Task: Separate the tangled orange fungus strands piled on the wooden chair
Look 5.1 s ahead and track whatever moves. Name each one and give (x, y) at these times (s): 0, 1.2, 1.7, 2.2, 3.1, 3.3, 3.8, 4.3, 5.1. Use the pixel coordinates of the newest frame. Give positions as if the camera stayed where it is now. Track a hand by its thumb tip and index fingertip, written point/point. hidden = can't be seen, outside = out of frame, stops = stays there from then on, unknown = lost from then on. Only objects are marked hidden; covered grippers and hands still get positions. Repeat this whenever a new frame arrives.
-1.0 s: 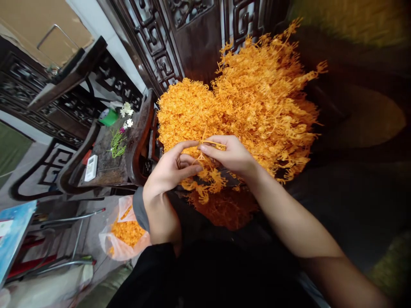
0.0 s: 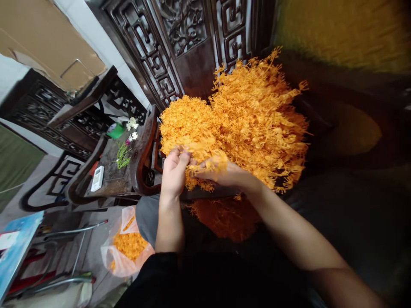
branched orange fungus strand: (200, 164) (183, 162) (188, 181) (180, 169) (203, 178) (206, 178) (202, 179) (196, 178) (190, 179)
left hand: (189, 149)/(190, 154) (181, 151)/(180, 159) (186, 156)/(183, 165) (179, 151)/(177, 159) (207, 174)/(207, 177) (205, 175)/(203, 180) (201, 171)/(201, 171) (185, 148)/(189, 154) (182, 146)/(184, 152)

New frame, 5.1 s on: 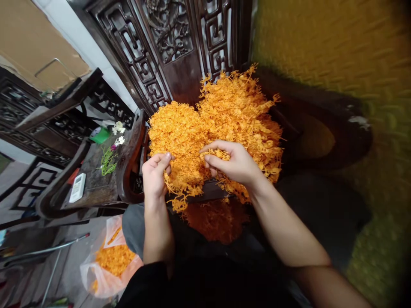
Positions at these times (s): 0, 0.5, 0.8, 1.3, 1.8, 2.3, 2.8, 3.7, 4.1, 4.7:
branched orange fungus strand: (180, 184) (184, 174) (174, 166) (183, 165) (171, 166) (193, 167) (184, 167) (169, 171) (180, 170) (169, 167)
left hand: (171, 152)/(173, 158) (164, 149)/(167, 155) (162, 146)/(164, 149) (188, 164)/(179, 153) (171, 154)/(164, 155) (185, 174)/(196, 172) (185, 157)/(182, 153) (163, 150)/(159, 154) (178, 159)/(175, 161) (159, 156)/(152, 157)
right hand: (202, 157)/(200, 154) (204, 158)/(211, 162) (222, 149)/(215, 132) (192, 167)/(184, 157) (271, 132)/(271, 142) (198, 157)/(198, 160) (193, 162)/(190, 159) (214, 156)/(221, 169) (201, 157)/(201, 139) (222, 162)/(214, 158)

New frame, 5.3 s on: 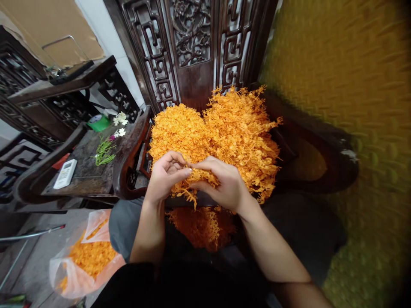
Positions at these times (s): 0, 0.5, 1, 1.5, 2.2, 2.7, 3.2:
branched orange fungus strand: (189, 182) (193, 185) (196, 190) (191, 194) (96, 193) (87, 187) (94, 184)
left hand: (192, 171)/(184, 164) (196, 178)/(189, 173) (199, 175)/(190, 174) (198, 177)/(197, 177) (95, 173)/(87, 175) (86, 170)/(82, 173) (89, 167)/(89, 165)
right hand: (192, 184)/(190, 168) (197, 176)/(194, 166) (213, 156)/(215, 160) (197, 176)/(193, 163) (161, 99)/(168, 108) (162, 122)/(167, 113) (170, 96)/(176, 88)

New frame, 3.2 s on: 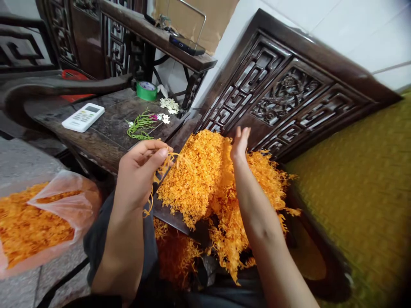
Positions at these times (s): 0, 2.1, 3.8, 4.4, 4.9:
left hand: (168, 151)/(167, 147) (227, 260)/(241, 245) (218, 245)/(214, 239) (260, 262)/(272, 241) (263, 219)/(280, 206)

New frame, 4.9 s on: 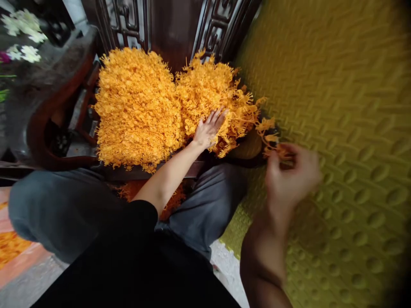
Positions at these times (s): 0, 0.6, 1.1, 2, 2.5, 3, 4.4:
branched orange fungus strand: hidden hidden (222, 142) (213, 149) (258, 122) (333, 106) (137, 139)
left hand: (214, 134)/(224, 113) (204, 121)/(213, 109) (212, 135)/(216, 124) (202, 140)/(207, 136) (208, 113)/(204, 112) (217, 147)/(222, 131) (155, 128)/(144, 69)
right hand: (276, 153)/(283, 143) (212, 135)/(216, 121) (228, 144)/(224, 135) (222, 143)/(222, 134) (278, 119)/(278, 118) (340, 107)/(347, 104) (187, 103)/(178, 84)

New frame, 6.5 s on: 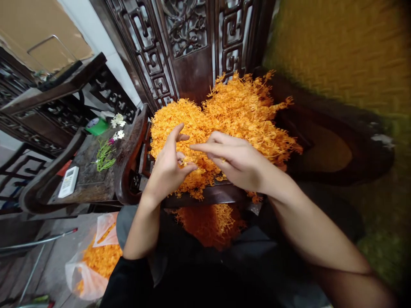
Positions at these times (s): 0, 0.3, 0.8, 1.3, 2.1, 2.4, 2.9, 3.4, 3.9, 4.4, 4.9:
branched orange fungus strand: (193, 171) (198, 171) (183, 169) (186, 161) (196, 156) (192, 158) (185, 153) (143, 135) (144, 147) (133, 148) (202, 169)
left hand: (200, 166)/(185, 127) (207, 161)/(183, 119) (181, 152)/(173, 144) (184, 150)/(177, 142) (192, 144)/(173, 143) (185, 137)/(163, 144) (185, 138)/(167, 144) (146, 130)/(135, 138) (144, 149)/(136, 138) (129, 155)/(122, 135) (199, 221)/(193, 218)
right hand: (208, 154)/(192, 152) (196, 158)/(195, 161) (260, 103)/(263, 111) (195, 152)/(193, 152) (202, 152)/(197, 151) (199, 165)/(212, 174) (193, 164)/(188, 159) (185, 205)/(199, 216) (184, 172)/(198, 191) (185, 174)/(176, 183) (201, 157)/(194, 161)

